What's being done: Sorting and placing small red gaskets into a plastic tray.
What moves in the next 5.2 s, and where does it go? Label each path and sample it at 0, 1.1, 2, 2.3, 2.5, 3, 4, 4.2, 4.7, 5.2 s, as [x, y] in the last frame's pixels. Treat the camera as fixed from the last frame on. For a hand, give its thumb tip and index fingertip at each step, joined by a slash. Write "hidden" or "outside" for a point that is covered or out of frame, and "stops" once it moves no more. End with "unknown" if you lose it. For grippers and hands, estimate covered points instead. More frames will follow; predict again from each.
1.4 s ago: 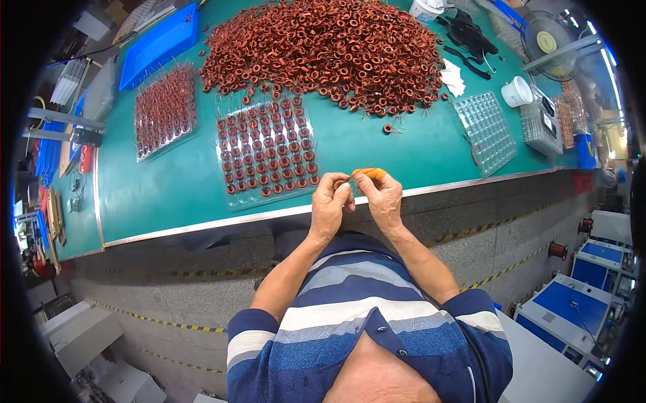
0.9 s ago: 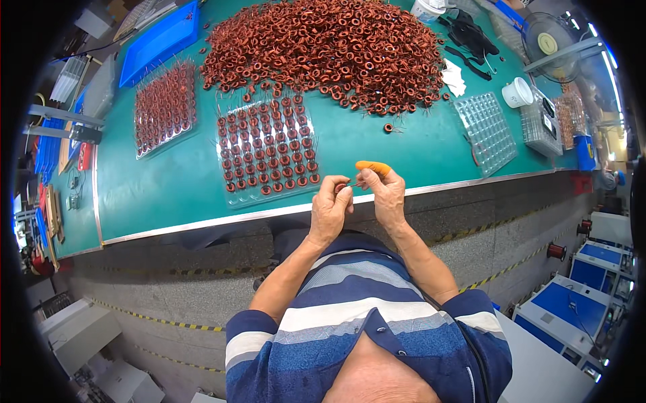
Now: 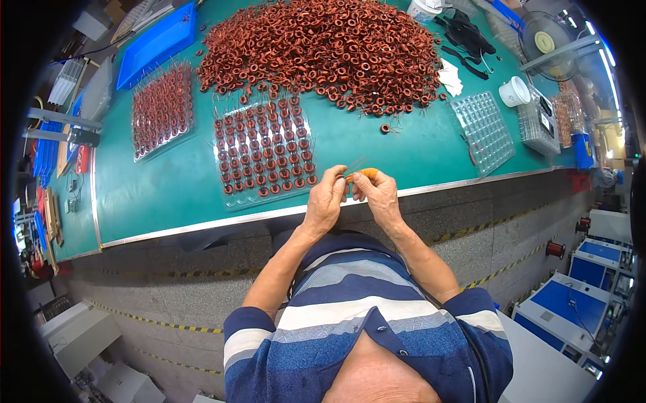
red ring coil with wire leads: [344, 181] [338, 186] [338, 183] [330, 185] [327, 188] [284, 185] [254, 194] stops
red ring coil with wire leads: [385, 129] [385, 129] [385, 129] [385, 129] [385, 129] [385, 129] [385, 129] [388, 130] [354, 171] [356, 187]
left hand: [342, 179]/[343, 171] [340, 195]/[339, 184] [340, 185]/[347, 176] [337, 182]/[341, 180] [336, 185]/[341, 183] [291, 185]/[291, 177] [247, 194]/[244, 189] [244, 199]/[240, 193] [353, 183]/[352, 167] [352, 186]/[357, 188]
right hand: [357, 174]/[352, 179] [353, 181]/[351, 187] [351, 176]/[347, 177] [343, 175]/[342, 171] [340, 179]/[339, 174] [358, 171]/[353, 167] [393, 136]/[397, 122] [392, 139]/[396, 128] [363, 176]/[357, 170] [363, 184]/[359, 181]

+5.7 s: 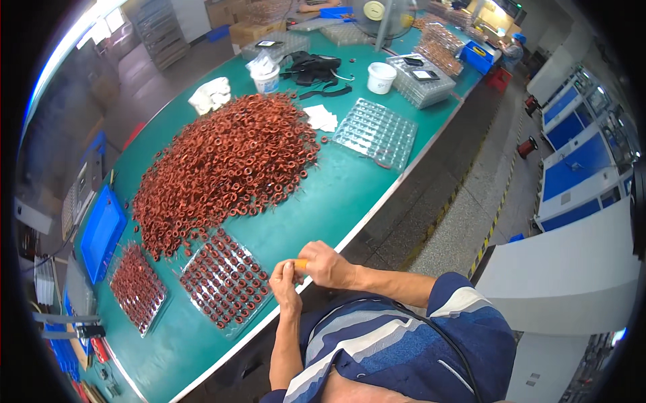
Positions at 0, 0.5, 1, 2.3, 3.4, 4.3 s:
red ring coil with wire leads: [293, 272] [290, 271] [270, 265] [287, 280] stops
left hand: [289, 262]/[296, 261] [291, 269]/[297, 267] [282, 261]/[280, 250] [295, 274]/[299, 269] [293, 278]/[289, 271] [295, 279]/[280, 272]
right hand: [301, 270]/[303, 267] [304, 258]/[299, 259] [291, 250]/[286, 252] [302, 267]/[302, 261] [293, 253]/[291, 259] [292, 273]/[295, 271]

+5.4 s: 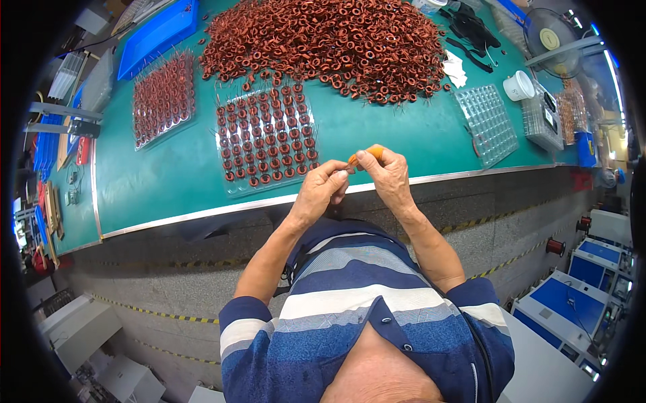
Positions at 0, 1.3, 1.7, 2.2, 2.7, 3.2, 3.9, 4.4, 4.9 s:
red ring coil with wire leads: [344, 171] [324, 184] [231, 187] [241, 184] stops
red ring coil with wire leads: hidden hidden hidden hidden hidden [387, 90] [367, 102] [350, 147] [342, 166]
left hand: [345, 173]/[352, 172] [333, 182]/[337, 176] [239, 184]/[237, 182] [243, 181]/[242, 179] [219, 223]/[218, 220] [227, 230]/[227, 227] [347, 137]/[343, 112] [353, 151]/[353, 144] [356, 171]/[350, 157]
right hand: [359, 153]/[355, 161] [344, 170]/[342, 161] [376, 170]/[371, 166] [370, 176]/[366, 171] [388, 87]/[392, 83] [392, 83]/[390, 79] [386, 106]/[383, 99] [366, 141]/[364, 132] [362, 146]/[359, 145]

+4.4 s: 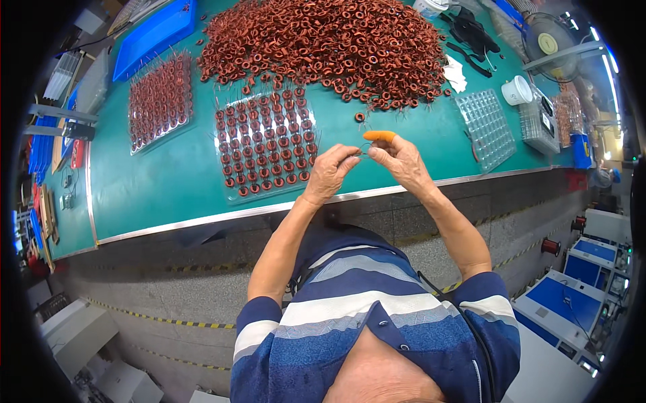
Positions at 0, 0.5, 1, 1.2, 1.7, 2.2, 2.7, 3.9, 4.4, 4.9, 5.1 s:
red ring coil with wire leads: [354, 154] [346, 173] [343, 166] [347, 164] [333, 165] [332, 167] [336, 169] [332, 171] [336, 178] [340, 184] [335, 189]
left hand: [357, 158]/[357, 151] [361, 178]/[354, 164] [354, 170]/[350, 157] [355, 165]/[352, 153] [344, 164]/[348, 163] [342, 171]/[341, 163] [344, 174]/[344, 166] [341, 170]/[334, 163] [343, 199]/[344, 188] [348, 192]/[345, 183] [338, 189]/[340, 175]
right hand: [371, 149]/[368, 139] [367, 153]/[363, 151] [370, 158]/[373, 155] [360, 167]/[363, 164] [365, 159]/[362, 154] [367, 159]/[357, 156] [369, 154]/[356, 162] [379, 161]/[376, 161] [356, 178]/[353, 188] [356, 177]/[354, 183] [351, 179]/[348, 178]

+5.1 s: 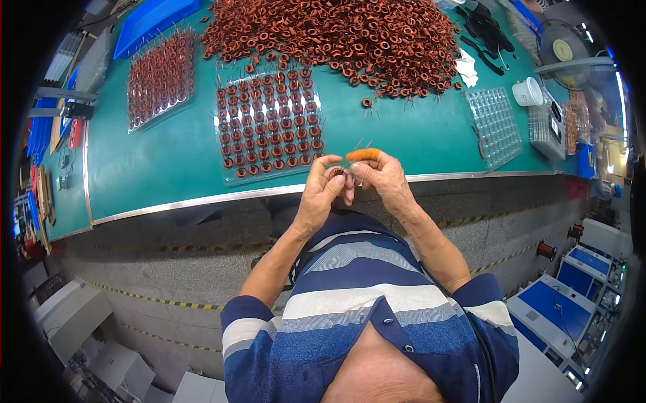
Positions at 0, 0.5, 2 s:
red ring coil with wire leads: [337, 174] [335, 171] [235, 177]
left hand: [341, 175]/[343, 161] [338, 170]/[343, 168] [212, 156]/[210, 148]
right hand: [356, 165]/[352, 164] [363, 151]/[348, 159] [345, 110]/[338, 111]

